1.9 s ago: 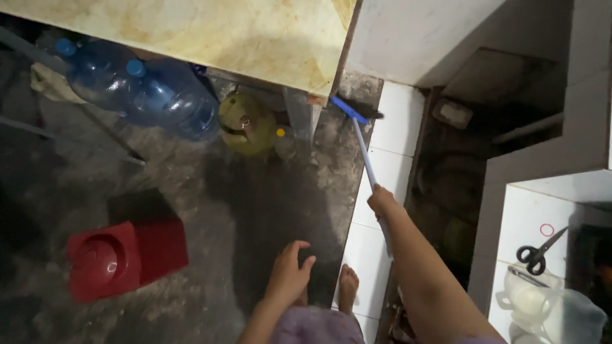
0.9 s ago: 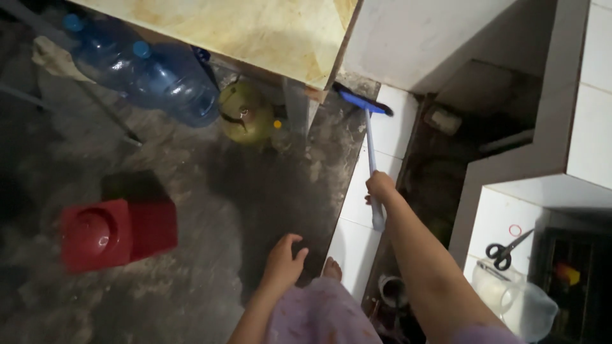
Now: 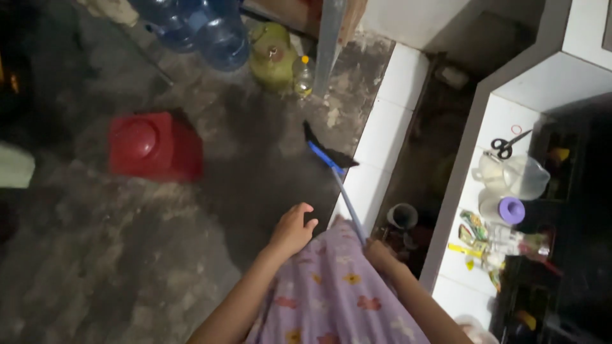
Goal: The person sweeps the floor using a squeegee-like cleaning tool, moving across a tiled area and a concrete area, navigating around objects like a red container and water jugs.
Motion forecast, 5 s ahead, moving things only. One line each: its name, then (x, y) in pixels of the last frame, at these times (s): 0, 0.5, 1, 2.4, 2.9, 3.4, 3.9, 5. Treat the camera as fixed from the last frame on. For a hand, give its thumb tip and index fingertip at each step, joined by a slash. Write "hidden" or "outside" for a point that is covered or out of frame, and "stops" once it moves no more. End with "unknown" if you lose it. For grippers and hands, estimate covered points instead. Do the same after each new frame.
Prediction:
blue broom with grey handle: (346, 201) (362, 205) (361, 216) (332, 277) (360, 253) (327, 324) (349, 299) (354, 297)
left hand: (315, 220)/(308, 209) (313, 256)/(305, 246) (324, 294)/(315, 284) (324, 315)/(316, 304) outside outside outside outside
right hand: (364, 251)/(367, 249) (379, 244)/(377, 241) (383, 265)/(383, 261) (365, 336)/(362, 322) (362, 296)/(360, 285) outside outside/(379, 331) (380, 335)/(378, 327)

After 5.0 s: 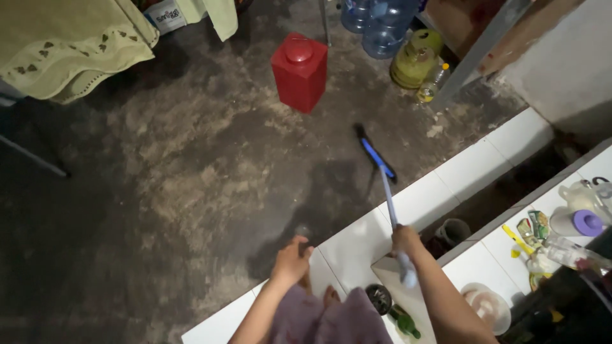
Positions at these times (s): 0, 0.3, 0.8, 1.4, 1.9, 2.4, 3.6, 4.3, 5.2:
blue broom with grey handle: (389, 201) (380, 203) (353, 200) (427, 138) (355, 176) (355, 180) (329, 196) (400, 157) (363, 167)
left hand: (310, 248)/(304, 239) (320, 228)/(314, 220) (342, 192)/(337, 185) (337, 178)/(332, 174) (337, 176)/(331, 173) (334, 187)/(328, 182) (359, 190)/(354, 183) (327, 181)/(320, 177) (366, 157)/(358, 155)
right hand: (391, 243)/(393, 240) (388, 245)/(390, 243) (381, 248)/(380, 245) (419, 177)/(422, 175) (388, 228)/(391, 227) (395, 217)/(388, 211) (381, 257)/(380, 255) (436, 192)/(430, 194) (407, 192)/(404, 193)

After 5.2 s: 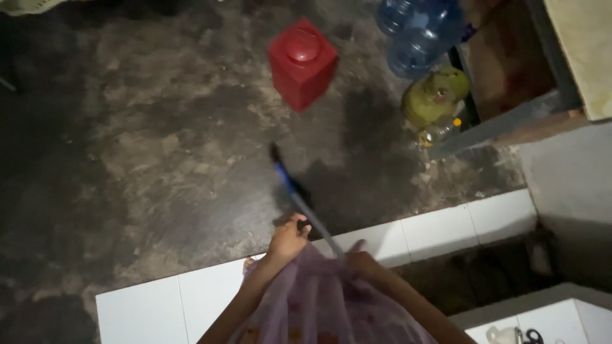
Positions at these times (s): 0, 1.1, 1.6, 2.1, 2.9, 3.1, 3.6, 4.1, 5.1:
blue broom with grey handle: (313, 220) (389, 183) (291, 204) (361, 165) (398, 96) (391, 123) (377, 151) (404, 122) (338, 156)
left hand: (307, 226)/(301, 218) (286, 194)/(283, 186) (286, 180)/(283, 173) (309, 171)/(312, 168) (329, 138)/(329, 135) (345, 132)/(345, 130) (370, 115)/(369, 110) (333, 136)/(332, 133) (309, 145)/(306, 138)
right hand: (344, 268)/(343, 265) (378, 221)/(382, 225) (301, 231)/(304, 227) (383, 208)/(379, 211) (392, 135)/(396, 134) (388, 171)/(391, 170) (408, 188)/(403, 192) (399, 157)/(402, 153) (352, 207)/(352, 205)

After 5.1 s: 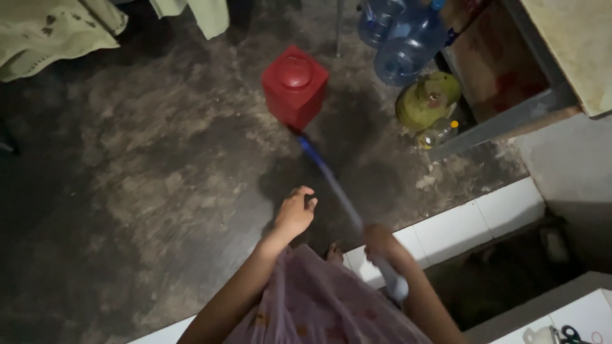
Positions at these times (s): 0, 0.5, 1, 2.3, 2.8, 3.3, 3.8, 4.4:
blue broom with grey handle: (342, 199) (390, 175) (386, 191) (345, 219) (274, 213) (309, 195) (270, 193) (265, 160)
left hand: (313, 199)/(309, 192) (299, 201)/(294, 194) (295, 195)/(292, 192) (292, 201)/(290, 200) (247, 200)/(247, 199) (241, 207)/(241, 205) (231, 232)/(227, 225) (233, 207)/(226, 191)
right hand: (365, 250)/(364, 247) (389, 195)/(392, 194) (381, 228)/(381, 226) (323, 252)/(326, 255) (290, 222)/(294, 228) (310, 214)/(312, 217) (262, 209)/(262, 214) (263, 174)/(262, 174)

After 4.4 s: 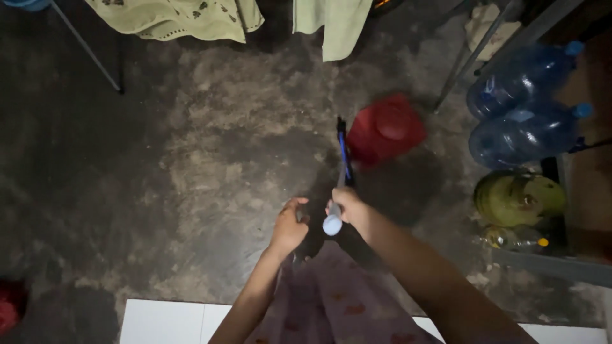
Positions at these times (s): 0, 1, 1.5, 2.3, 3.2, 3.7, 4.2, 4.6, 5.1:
blue broom with grey handle: (340, 182) (370, 137) (388, 96) (394, 80) (398, 77) (401, 62) (401, 71) (402, 70) (408, 78)
red square container with lid: (385, 130) (385, 130) (385, 130) (385, 130) (423, 122) (440, 101) (437, 97) (435, 108) (471, 103)
left hand: (305, 218)/(304, 201) (405, 169)/(412, 139) (421, 127)/(431, 115) (408, 105)/(412, 97) (415, 103)/(421, 95) (420, 85)/(421, 77) (412, 84)/(416, 77) (421, 91)/(426, 83) (423, 96)/(432, 91)
right hand: (333, 194)/(332, 193) (383, 152)/(371, 153) (400, 129)/(393, 129) (391, 166)/(393, 166) (451, 139)/(456, 142) (402, 107)/(407, 97) (393, 106)/(401, 101) (396, 108)/(405, 96) (436, 113)/(439, 98)

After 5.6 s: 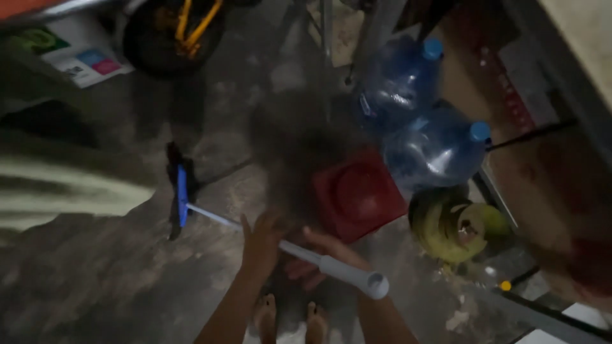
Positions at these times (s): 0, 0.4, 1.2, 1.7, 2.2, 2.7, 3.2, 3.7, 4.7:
blue broom with grey handle: (258, 237) (268, 254) (276, 247) (298, 220) (299, 143) (313, 134) (283, 176) (316, 150) (275, 90)
left hand: (277, 238)/(287, 221) (276, 256)/(266, 201) (251, 291)/(239, 253) (252, 298)/(238, 265) (242, 234)/(234, 207) (233, 225)/(221, 200) (243, 220)/(235, 195) (231, 248)/(218, 225) (232, 217)/(217, 202)
right hand: (312, 233)/(298, 247) (283, 246)/(269, 246) (294, 270)/(305, 281) (308, 265)/(309, 269) (280, 180)/(281, 186) (306, 173)/(311, 177) (308, 225)/(306, 219) (314, 198)/(318, 196) (275, 137)/(278, 140)

